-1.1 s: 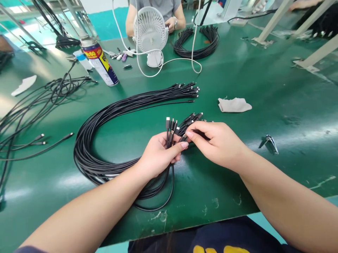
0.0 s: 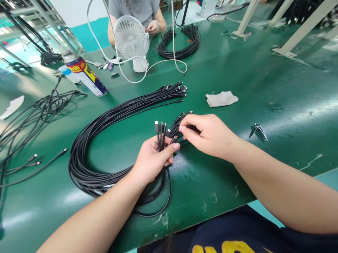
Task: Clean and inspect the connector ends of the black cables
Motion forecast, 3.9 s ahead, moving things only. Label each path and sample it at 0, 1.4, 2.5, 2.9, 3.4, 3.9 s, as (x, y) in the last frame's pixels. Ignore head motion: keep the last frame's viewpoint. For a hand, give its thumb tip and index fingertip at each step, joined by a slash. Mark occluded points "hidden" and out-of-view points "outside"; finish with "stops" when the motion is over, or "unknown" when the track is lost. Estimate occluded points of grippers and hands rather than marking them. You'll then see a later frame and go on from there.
bunch of black cables: (161, 141) (161, 138) (169, 140) (166, 138) stops
left hand: (182, 144)/(172, 144) (176, 137)/(176, 139) (181, 144)/(184, 148) (178, 142)/(180, 143) (176, 142)/(178, 144) (178, 142)/(177, 150)
right hand: (182, 130)/(183, 135) (178, 133)/(185, 139) (175, 139)/(178, 143) (182, 130)/(177, 132) (185, 139)/(177, 140) (186, 139)/(178, 139)

